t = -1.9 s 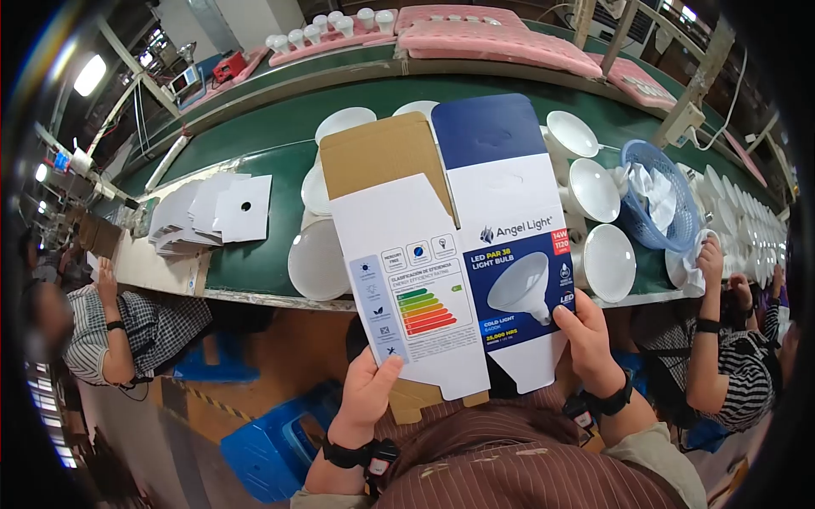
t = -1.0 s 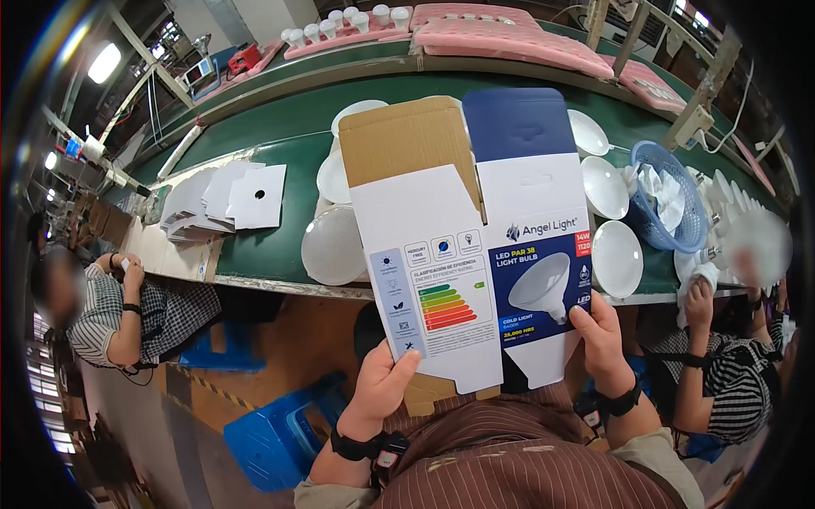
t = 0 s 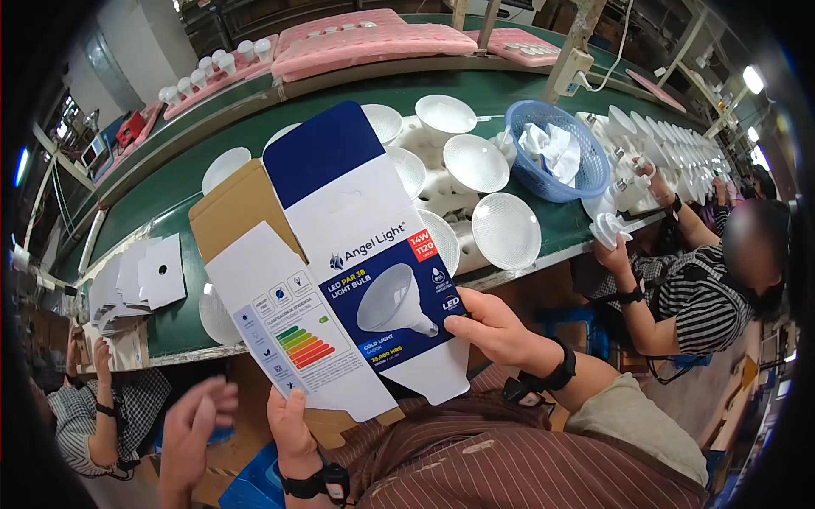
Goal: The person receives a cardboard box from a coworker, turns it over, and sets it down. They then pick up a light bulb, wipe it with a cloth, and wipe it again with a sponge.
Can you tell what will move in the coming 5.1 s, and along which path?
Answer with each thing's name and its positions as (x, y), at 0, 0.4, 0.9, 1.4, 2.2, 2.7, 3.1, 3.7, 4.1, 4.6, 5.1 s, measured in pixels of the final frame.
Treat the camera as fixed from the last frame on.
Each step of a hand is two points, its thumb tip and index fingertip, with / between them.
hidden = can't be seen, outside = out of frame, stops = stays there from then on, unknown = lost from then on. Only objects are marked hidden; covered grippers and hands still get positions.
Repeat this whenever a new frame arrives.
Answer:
flattened printed light bulb box: (334, 274) (312, 260) hidden hidden hidden hidden hidden hidden hidden hidden hidden
white LED reflector bulb: (444, 242) (444, 242) (444, 242) (444, 242) (444, 242) (444, 242) (444, 242) (444, 242) (444, 242) (427, 250) (406, 253)
left hand: (295, 388)/(295, 364) (259, 363)/(267, 334) (291, 376)/(302, 372) (363, 383)/(335, 355) (361, 414)/(336, 384) (371, 408)/(351, 378) (389, 390)/(375, 361) (385, 384)/(375, 359) (387, 363)/(380, 335) (397, 285)/(375, 256) (378, 271)/(374, 251)
right hand: (449, 319)/(430, 309) (444, 324)/(426, 318) (439, 320)/(433, 324) (448, 346)/(439, 341) (433, 377)/(416, 364) (436, 376)/(428, 374) (477, 378)/(471, 373) (539, 276)/(542, 254) (513, 236)/(507, 217) (512, 238)/(501, 220) (542, 199)/(540, 178)

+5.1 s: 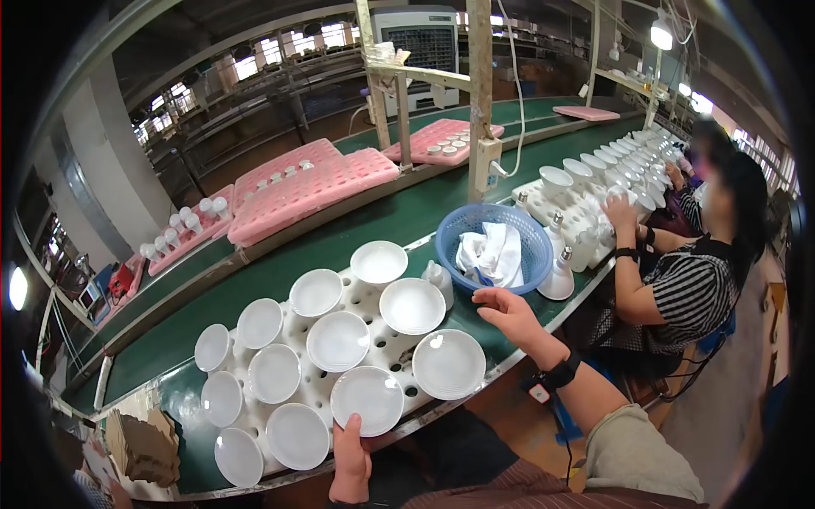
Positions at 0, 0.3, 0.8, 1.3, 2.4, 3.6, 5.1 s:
left hand: (352, 416)/(348, 398) (364, 423)/(350, 401) (371, 468)/(355, 442) (371, 481)/(362, 463) (374, 479)/(376, 469) (446, 493)/(449, 482) (442, 481)/(437, 463)
right hand: (480, 313)/(475, 292) (445, 276)/(437, 252) (440, 263)/(445, 267) (469, 249)/(470, 244) (561, 219)/(556, 221) (439, 446)/(427, 444) (446, 463)/(425, 453)

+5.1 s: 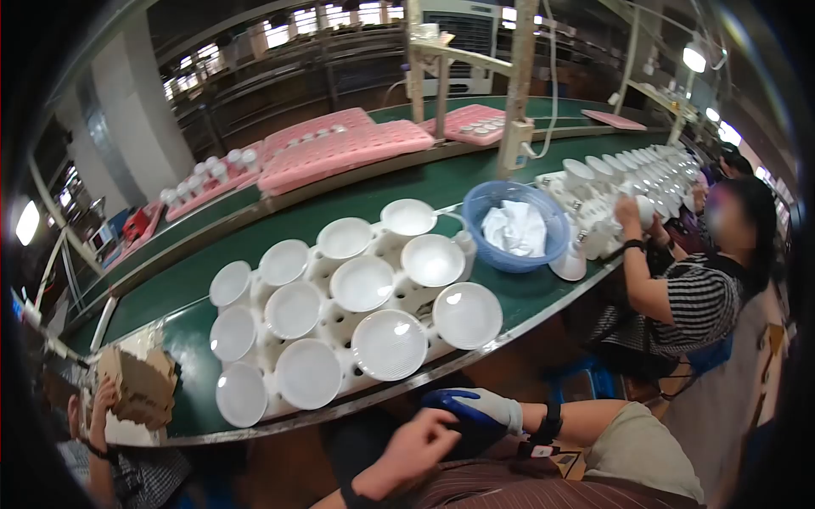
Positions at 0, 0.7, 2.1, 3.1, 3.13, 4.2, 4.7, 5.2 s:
white LED reflector bulb: (390, 345) (390, 360) (431, 423) (432, 428) (432, 428) (425, 429) (441, 430) (442, 422)
left hand: (447, 435)/(444, 417) (385, 372)/(381, 349) (427, 433)/(399, 387) (427, 445)/(403, 391) (424, 443)/(402, 391) (416, 439)/(399, 385) (433, 447)/(417, 385) (439, 441)/(415, 384)
right hand: (451, 419)/(433, 406) (491, 390)/(476, 380) (462, 405)/(452, 399) (461, 427)/(446, 406) (461, 427)/(445, 405) (461, 431)/(438, 403) (469, 434)/(447, 409) (474, 419)/(454, 394)

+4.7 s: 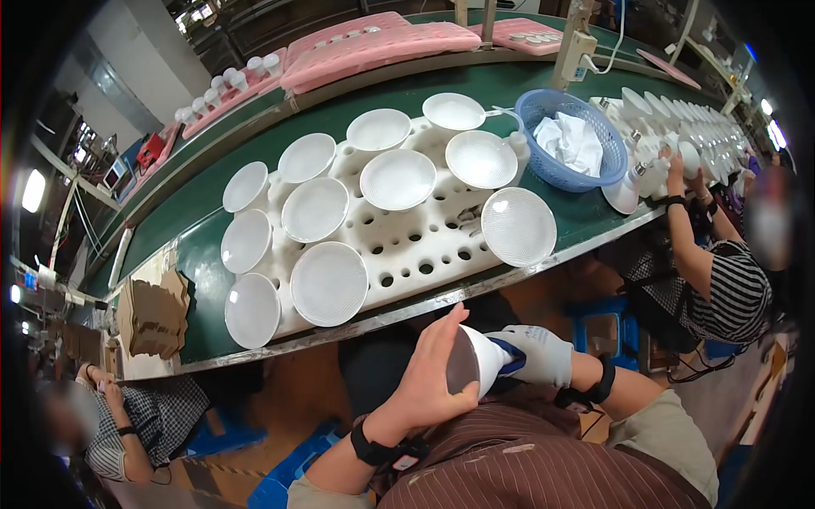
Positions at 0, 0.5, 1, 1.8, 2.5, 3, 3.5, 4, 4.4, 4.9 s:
left hand: (465, 382)/(457, 304) (474, 375)/(452, 303) (479, 390)/(475, 308) (488, 385)/(475, 303) (477, 381)/(460, 304) (458, 339)/(467, 307) (461, 340)/(452, 300) (460, 339)/(453, 294) (473, 373)/(461, 290) (459, 324)/(470, 295)
right hand: (503, 368)/(484, 336) (512, 352)/(495, 320) (510, 354)/(490, 321) (515, 353)/(498, 321) (503, 353)/(484, 325) (508, 352)/(488, 323) (504, 341)/(482, 310) (504, 347)/(483, 315) (505, 344)/(487, 311) (508, 345)/(493, 310)

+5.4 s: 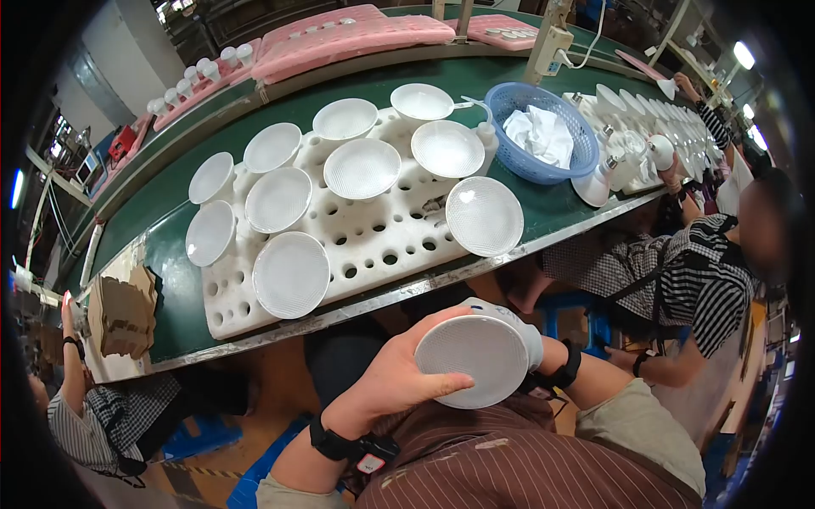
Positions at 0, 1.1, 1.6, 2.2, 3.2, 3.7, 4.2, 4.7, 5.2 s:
white LED reflector bulb: (471, 360) (459, 347) (460, 339) (462, 346) (461, 349) (463, 350) (460, 365) stops
left hand: (471, 379)/(469, 311) (441, 349)/(438, 308) (437, 338)/(436, 293) (437, 337)/(443, 301) (447, 344)/(448, 310) (445, 324)/(451, 308) (446, 338)/(459, 319) (442, 339)/(464, 328) (433, 333)/(465, 329)
right hand: (463, 363)/(447, 325) (476, 321)/(462, 292) (464, 324)/(463, 284) (464, 327)/(464, 295) (468, 328)/(465, 298) (468, 328)/(467, 299) (456, 354)/(451, 329) (458, 361)/(453, 333) (465, 362)/(457, 338)

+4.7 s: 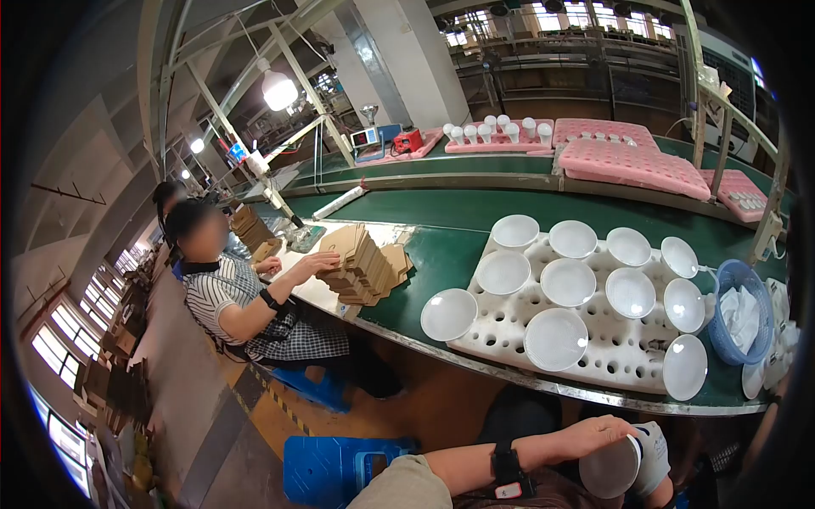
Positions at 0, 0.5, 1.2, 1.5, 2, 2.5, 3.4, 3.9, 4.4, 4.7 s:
white LED reflector bulb: (610, 464) (612, 465) (606, 481) (597, 488) (588, 494) (589, 498) (588, 435) (557, 427) (568, 436) (567, 436)
left hand: (623, 432)/(634, 435) (622, 424)/(636, 435) (607, 449)/(624, 451) (594, 464)/(612, 464) (587, 473)/(601, 475) (595, 469)/(611, 468) (603, 447)/(619, 425) (550, 437)/(559, 419) (556, 437)/(558, 431) (558, 437)/(560, 431)
right hand: (611, 459)/(622, 438) (610, 466)/(617, 446) (597, 474)/(597, 457) (590, 478)/(588, 462) (580, 481)/(575, 468) (586, 494)/(580, 481) (574, 465)/(577, 442) (736, 351)/(753, 321) (737, 324)/(744, 318) (767, 291)/(768, 287)

